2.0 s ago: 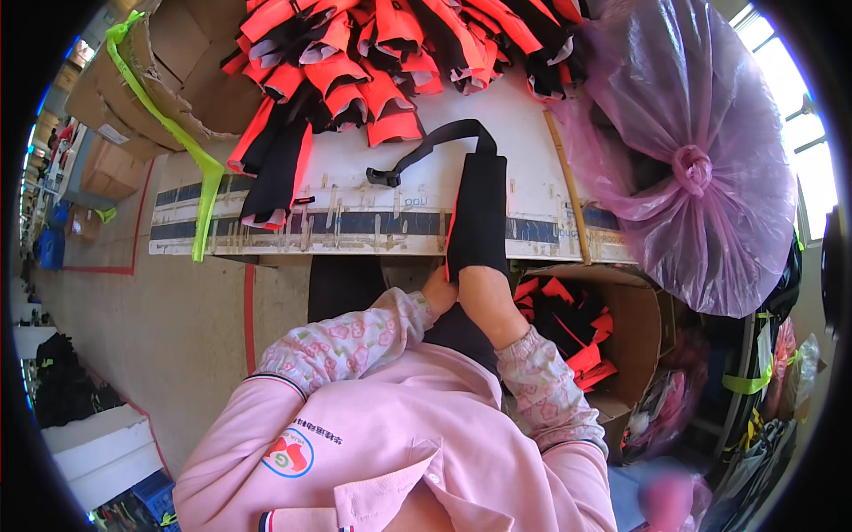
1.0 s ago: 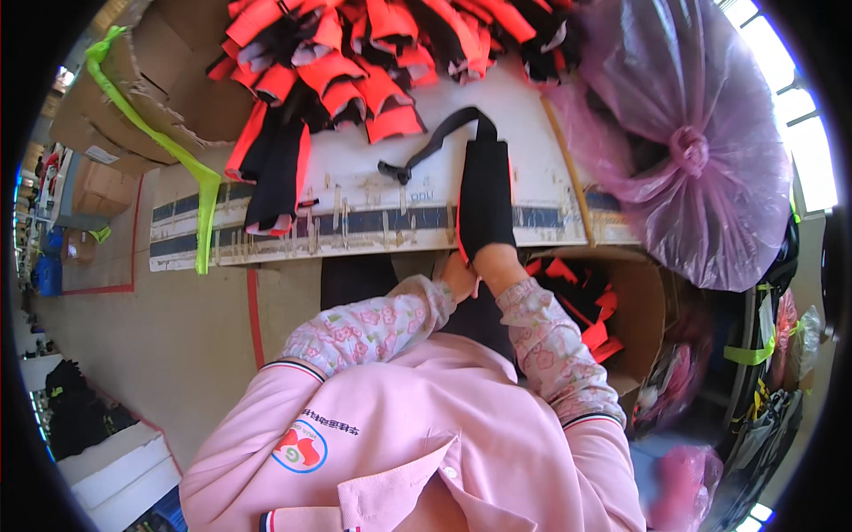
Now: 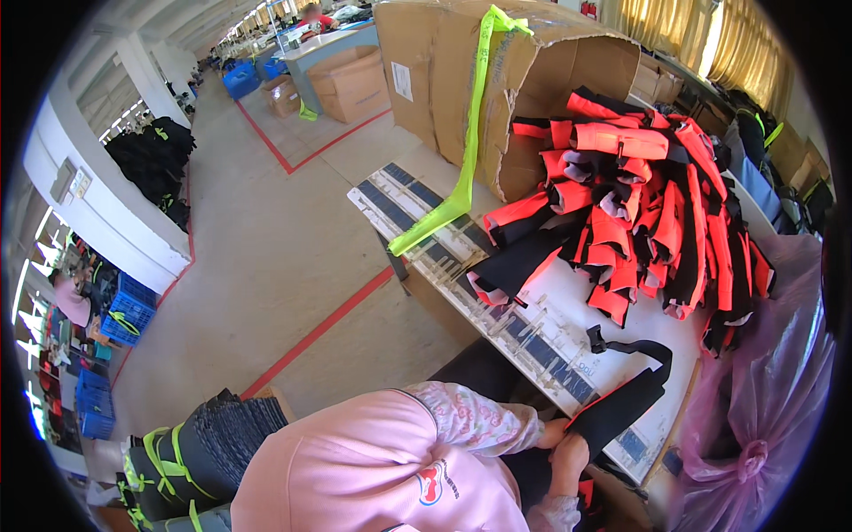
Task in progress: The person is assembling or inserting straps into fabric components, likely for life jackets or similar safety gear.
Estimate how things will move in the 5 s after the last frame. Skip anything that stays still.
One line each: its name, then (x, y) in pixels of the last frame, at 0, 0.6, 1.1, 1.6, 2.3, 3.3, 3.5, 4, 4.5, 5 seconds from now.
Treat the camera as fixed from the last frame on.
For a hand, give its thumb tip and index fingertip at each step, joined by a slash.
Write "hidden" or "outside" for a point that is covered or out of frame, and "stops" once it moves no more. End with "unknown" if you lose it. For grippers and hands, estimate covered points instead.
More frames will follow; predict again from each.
black and orange fabric sleeve with buckle strap: (615, 412) (613, 396) (613, 397) (619, 404) (595, 402) outside hidden hidden hidden hidden
black and orange fabric sleeve with buckle strap: hidden hidden hidden hidden hidden (702, 257) (677, 328) (609, 407) (601, 393) (601, 393)
left hand: (572, 442)/(577, 444) (575, 432)/(578, 436) (574, 434)/(574, 433) (587, 428)/(576, 439) (571, 429)/(571, 423) (679, 304)/(682, 294) (648, 384)/(654, 382) (563, 437)/(568, 421) (558, 410)/(558, 425) (558, 424)/(559, 424)
right hand: (561, 439)/(561, 447) (604, 453)/(609, 440) (576, 442)/(588, 419) (578, 449)/(585, 430) (623, 364)/(655, 357) outside (610, 483)/(645, 467) (596, 453)/(613, 430) (581, 444)/(595, 418) (579, 441)/(588, 418)

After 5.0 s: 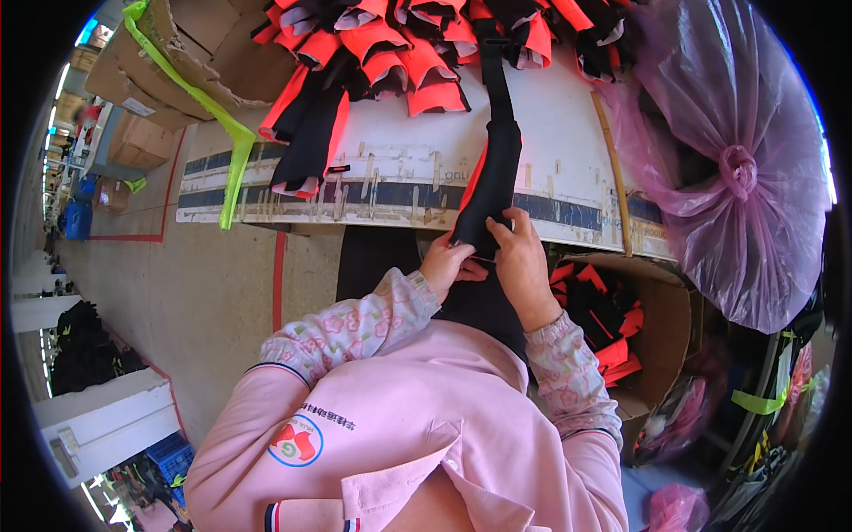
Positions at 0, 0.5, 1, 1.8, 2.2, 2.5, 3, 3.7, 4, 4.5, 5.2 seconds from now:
black and orange fabric sleeve with buckle strap: (491, 186) (486, 186) (486, 185) (485, 185) (491, 192) (497, 194) (499, 194) (495, 191) (495, 193) (500, 193) (466, 152)
wooden stick: (615, 170) (615, 170) (615, 170) (615, 170) (610, 156) (610, 162) (534, 334) (501, 261) (511, 273) (512, 272) (523, 294)
left hand: (474, 247)/(478, 245) (467, 248)/(475, 244) (467, 241)/(479, 243) (477, 240)/(492, 239) (485, 238)/(499, 241) (489, 234)/(502, 239) (489, 240)/(504, 242) (497, 254)/(508, 257) (500, 254)/(509, 258) (495, 257)/(507, 252) (475, 215)/(490, 225)
right hand: (509, 249)/(497, 220) (503, 249)/(495, 222) (496, 245)/(495, 231) (451, 199)/(482, 150) (625, 221)/(633, 198) (629, 232)/(634, 215) (564, 394)/(555, 405) (508, 276)/(500, 294) (518, 292)/(508, 311) (513, 290)/(499, 304) (553, 349)/(554, 349)

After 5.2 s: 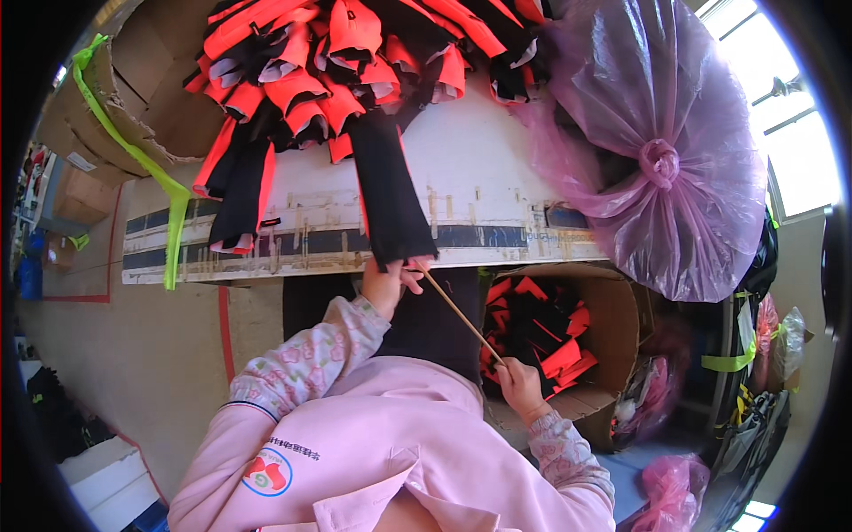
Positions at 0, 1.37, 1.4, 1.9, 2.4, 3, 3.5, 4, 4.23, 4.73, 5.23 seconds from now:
black and orange fabric sleeve with buckle strap: (389, 190) (412, 203) (413, 203) (427, 182) (428, 176) (426, 180) (444, 220) (439, 223) (461, 222) (452, 216) (451, 214)
wooden stick: (462, 317) (523, 162) stops
gray foam pad: hidden (621, 142) (628, 149) (510, 327) (459, 306) (444, 277) hidden hidden hidden hidden hidden
left hand: (404, 250)/(420, 257) (417, 263)/(430, 270) (418, 263)/(432, 271) (431, 233)/(446, 241) (439, 242)/(446, 246) (450, 252)/(460, 239) (451, 288)/(460, 290) (441, 292)/(425, 274) (461, 289)/(466, 283) (461, 287)/(468, 287) (455, 293)/(453, 281)
right hand: (500, 362)/(502, 362) (640, 192)/(655, 181) (646, 195)/(665, 186) (585, 378)/(594, 327) (524, 349)/(506, 335) (483, 290)/(462, 257) (453, 292)/(455, 283) (436, 294)/(436, 292) (451, 294)/(455, 290) (442, 297)/(446, 294) (448, 309)/(460, 312)

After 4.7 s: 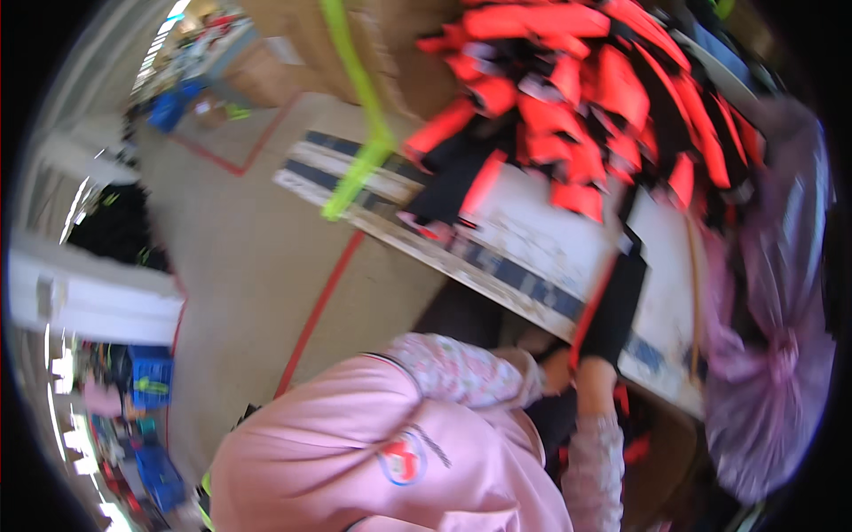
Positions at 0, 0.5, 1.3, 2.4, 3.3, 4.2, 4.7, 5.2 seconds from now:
black and orange fabric sleeve with buckle strap: (611, 309) (611, 306) (610, 309) (608, 303) (592, 307) hidden hidden hidden
black and orange fabric sleeve with buckle strap: (535, 21) (535, 21) (535, 21) (535, 21) (535, 21) (551, 22) (637, 315) (621, 323)
left hand: (582, 373)/(587, 376) (576, 377)/(580, 365) (579, 361)/(575, 373) (558, 350)/(564, 349) (557, 357)/(555, 359) (488, 22)/(478, 28) (575, 364)/(578, 358) (559, 363)/(554, 348)
right hand: (563, 373)/(566, 372) (557, 383)/(565, 391) (575, 352)/(577, 348) (566, 359)/(584, 330) (612, 298)/(638, 288) (617, 466)/(633, 452) (602, 355)/(643, 317) (589, 366)/(616, 332)

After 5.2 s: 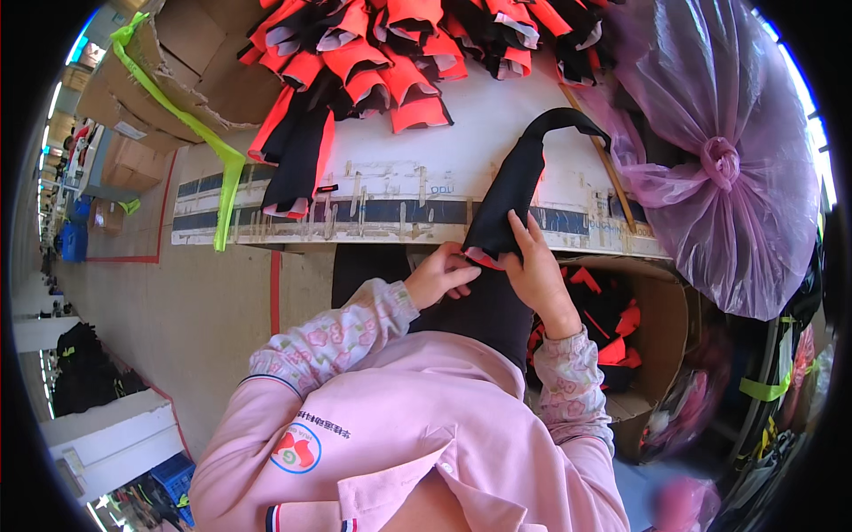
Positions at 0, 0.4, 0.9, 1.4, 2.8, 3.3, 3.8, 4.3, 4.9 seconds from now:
black and orange fabric sleeve with buckle strap: (506, 199) (508, 195) (503, 196) (499, 194) (474, 196) (470, 195) (474, 197) (484, 200) (485, 203)
wooden stick: (599, 150) (599, 150) (599, 150) (599, 150) (599, 150) (599, 150) (599, 150) (589, 160) (537, 327)
left hand: (476, 270)/(469, 258) (466, 234)/(487, 252) (486, 246)/(502, 258) (487, 242)/(502, 251) (474, 254)/(489, 251) (472, 256)/(488, 251) (475, 250)/(490, 252) (484, 254)/(500, 255) (485, 253)/(498, 255)
right hand: (508, 259)/(519, 213) (515, 255)/(520, 220) (521, 252)/(514, 222) (516, 253)/(510, 224) (486, 242)/(490, 196) (445, 216)/(468, 169) (532, 190)/(531, 168) (633, 223)/(633, 215) (580, 390)/(576, 401)

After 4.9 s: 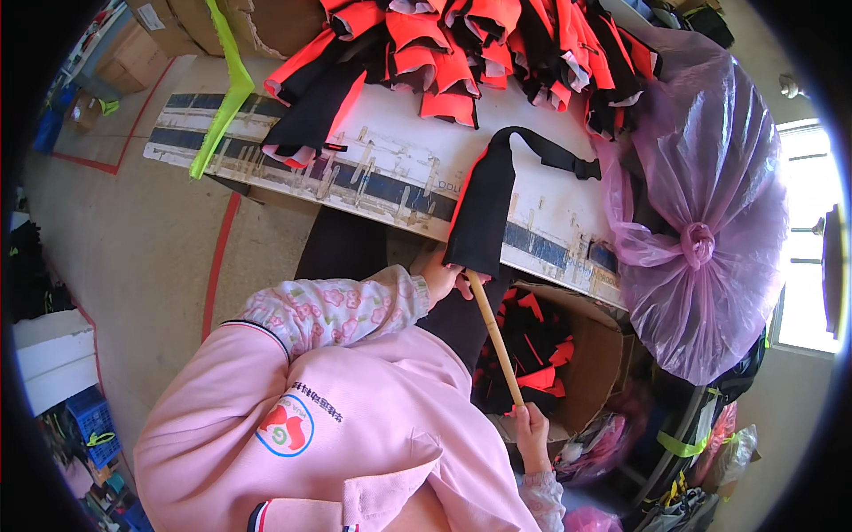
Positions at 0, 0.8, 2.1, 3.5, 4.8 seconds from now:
black and orange fabric sleeve with buckle strap: (482, 213) (473, 207) (479, 208) (489, 190) (484, 190)
wooden stick: (497, 340) (469, 283) (489, 321) (581, 230) (581, 230)
left hand: (469, 259)/(480, 265) (467, 263)/(473, 270) (474, 262)/(482, 274) (470, 241)/(474, 248) (466, 244)/(472, 248)
right hand: (522, 408)/(515, 416) (480, 297)/(469, 318) (487, 364)/(472, 376) (644, 216)/(649, 217) (671, 244)/(675, 228)

